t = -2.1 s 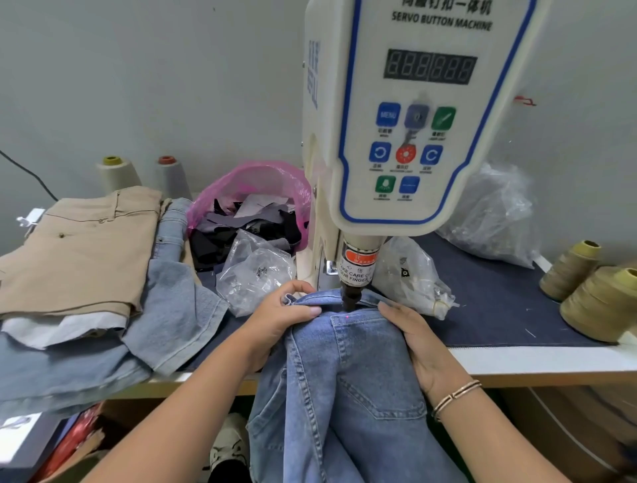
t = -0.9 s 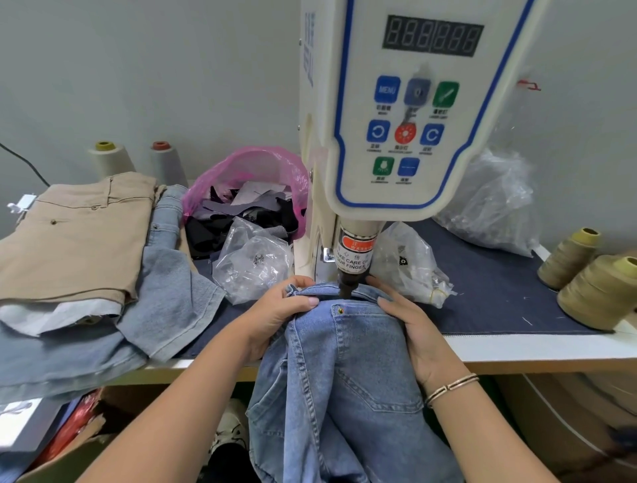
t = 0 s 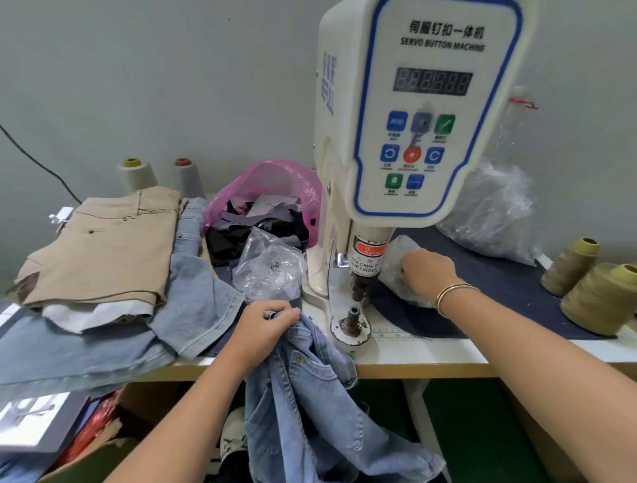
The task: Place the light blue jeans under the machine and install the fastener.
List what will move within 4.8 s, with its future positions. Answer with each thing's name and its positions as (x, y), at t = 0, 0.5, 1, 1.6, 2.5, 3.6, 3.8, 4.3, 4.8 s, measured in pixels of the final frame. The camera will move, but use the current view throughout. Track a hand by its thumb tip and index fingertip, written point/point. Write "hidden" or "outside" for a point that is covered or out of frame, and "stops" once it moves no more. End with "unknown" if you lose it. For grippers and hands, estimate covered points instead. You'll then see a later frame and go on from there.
light blue jeans: (314, 403) (314, 405) (313, 408) (312, 405) (315, 410) (309, 414) (308, 419) (299, 404) (301, 407)
right hand: (407, 269)/(407, 272) (399, 277)/(399, 268) (403, 277)/(406, 268) (408, 268)/(403, 268) (349, 308)/(350, 315) (349, 315)/(324, 309) (283, 276)/(266, 277) (286, 256)/(279, 255) (281, 254)/(273, 253)

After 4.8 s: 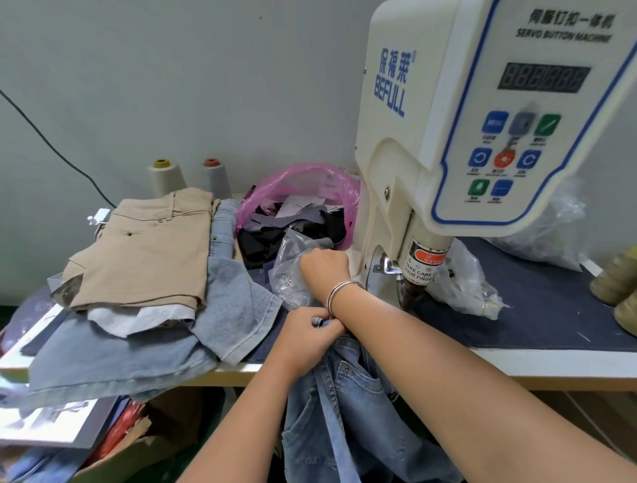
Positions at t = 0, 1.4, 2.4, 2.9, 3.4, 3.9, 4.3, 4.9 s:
light blue jeans: (348, 418) (356, 427) (358, 428) (357, 429) (353, 434) (421, 458) (430, 454) (465, 456)
small metal rivet tack: hidden (393, 368) (400, 311) (398, 312) (402, 319) stops
left hand: (339, 324)/(317, 335) (346, 322)/(330, 339) (345, 321)/(330, 340) (344, 322)/(329, 341) (347, 322)/(332, 339) (412, 389)/(407, 360) (340, 315)/(349, 337) (436, 387)/(435, 374)
right hand: (316, 258)/(306, 256) (395, 367)/(377, 361) (398, 310)/(396, 314) (398, 316)/(396, 317) (371, 404)/(367, 384) (403, 379)/(415, 387) (409, 390)/(431, 406) (441, 349)/(444, 369)

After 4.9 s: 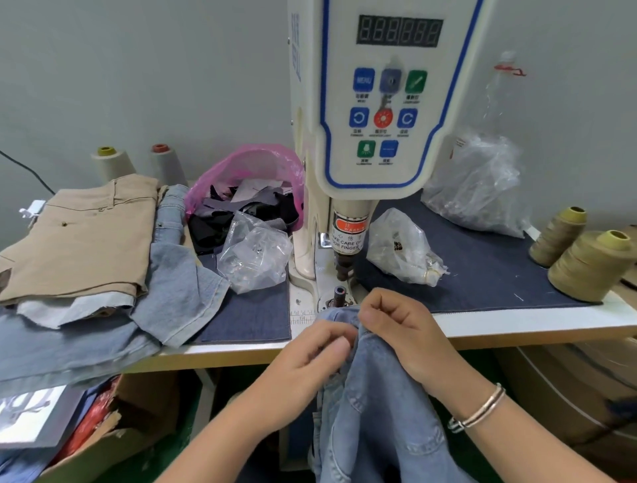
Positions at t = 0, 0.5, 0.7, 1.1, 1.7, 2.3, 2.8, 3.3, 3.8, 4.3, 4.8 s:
light blue jeans: (378, 408) (357, 397) (350, 392) (360, 388) (347, 382) (347, 386) (348, 387) (344, 401) (304, 397) stops
left hand: (355, 348)/(363, 338) (330, 312)/(327, 326) (334, 308)/(337, 320) (319, 310)/(318, 339) (316, 289)/(309, 308) (310, 292)/(304, 306) (311, 293)/(304, 306) (309, 291)/(318, 311) (264, 275)/(279, 290) (263, 275)/(276, 293) (263, 275)/(275, 294)
right hand: (357, 312)/(361, 330) (364, 320)/(357, 329) (370, 306)/(368, 320) (356, 288)/(346, 301) (355, 283)/(359, 280) (361, 290)/(369, 283) (361, 290)/(369, 284) (359, 320)/(361, 315) (401, 250)/(398, 256) (387, 252)/(394, 255) (396, 245)/(395, 246)

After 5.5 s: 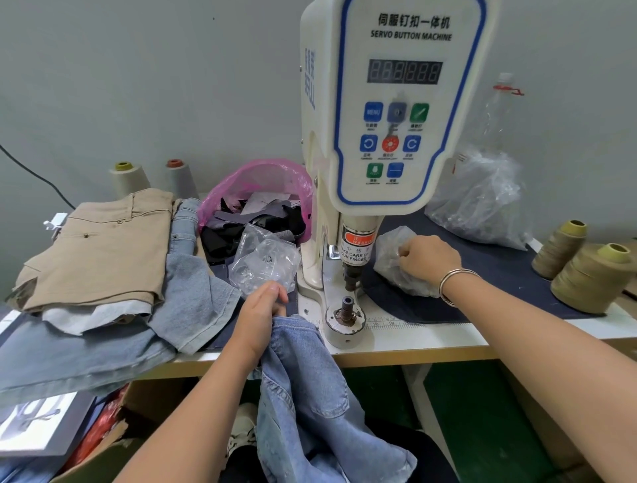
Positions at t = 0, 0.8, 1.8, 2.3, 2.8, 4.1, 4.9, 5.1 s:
small metal rivet tack: hidden hidden hidden hidden hidden (310, 328) (347, 296) (346, 296)
left hand: (273, 285)/(284, 304) (275, 285)/(284, 305) (275, 286)/(284, 305) (277, 285)/(285, 305) (281, 283)/(284, 305) (282, 297)/(285, 310) stops
right hand: (405, 253)/(397, 259) (408, 257)/(397, 261) (342, 301)/(341, 301) (353, 304)/(342, 296) (267, 253)/(258, 254) (315, 328)/(321, 336) (343, 294)/(344, 294) (344, 295)/(346, 295)

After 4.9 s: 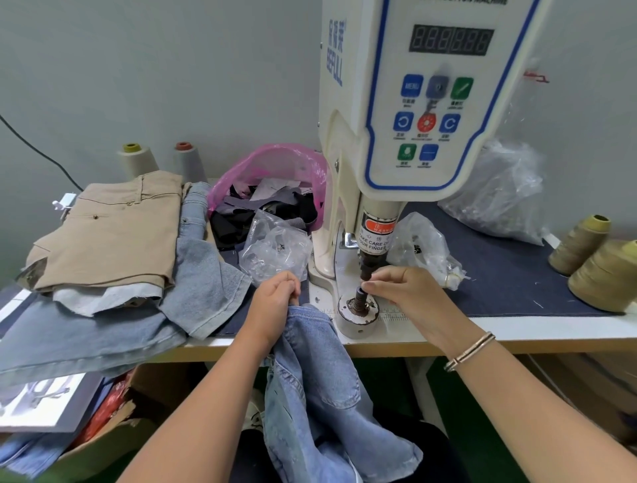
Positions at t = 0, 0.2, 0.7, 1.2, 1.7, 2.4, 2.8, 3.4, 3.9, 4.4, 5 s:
light blue jeans: (320, 398) (320, 400) (324, 410) (401, 395) (390, 391) (379, 390) (354, 378) (355, 369) stops
left hand: (289, 285)/(296, 297) (288, 285)/(297, 296) (320, 279)/(327, 297) (326, 341)/(326, 322) (329, 298)/(328, 311) (354, 376)/(354, 368) (332, 299)/(336, 309) (334, 282)/(336, 280) (327, 285)/(331, 277) (333, 286)/(331, 275) (333, 285)/(335, 279)
right hand: (358, 284)/(359, 283) (358, 285)/(360, 285) (359, 315)/(362, 285) (424, 315)/(411, 287) (437, 291)/(416, 273) (388, 295)/(371, 300) (370, 277)/(362, 276) (382, 282)/(369, 275) (381, 274)/(364, 264) (381, 272)/(364, 261) (381, 276)/(363, 268)

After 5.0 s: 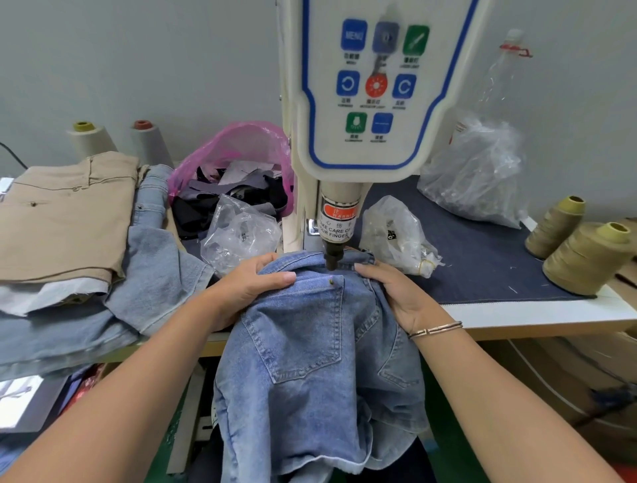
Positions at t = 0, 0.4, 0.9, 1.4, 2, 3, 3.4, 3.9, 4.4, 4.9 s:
light blue jeans: (320, 367) (319, 381) (314, 383) (315, 381) (312, 405) (309, 404) (308, 402) (299, 398) (282, 400) (281, 400)
small metal rivet cap: hidden hidden hidden hidden (358, 249) (338, 265) hidden hidden hidden hidden
left hand: (298, 275)/(303, 267) (296, 290)/(273, 308) (298, 300)/(264, 314) (298, 299)/(264, 312) (311, 328)/(270, 329) (308, 319)/(270, 325) (309, 316)/(270, 323) (300, 303)/(277, 318) (290, 311)/(276, 316) (294, 309)/(277, 325)
right hand: (349, 264)/(332, 255) (385, 264)/(377, 276) (393, 237)/(394, 231) (404, 232)/(401, 241) (355, 252)/(358, 253) (330, 266)/(328, 274) (337, 272)/(321, 275) (262, 228)/(256, 226) (256, 227)/(246, 226) (255, 226)/(247, 220)

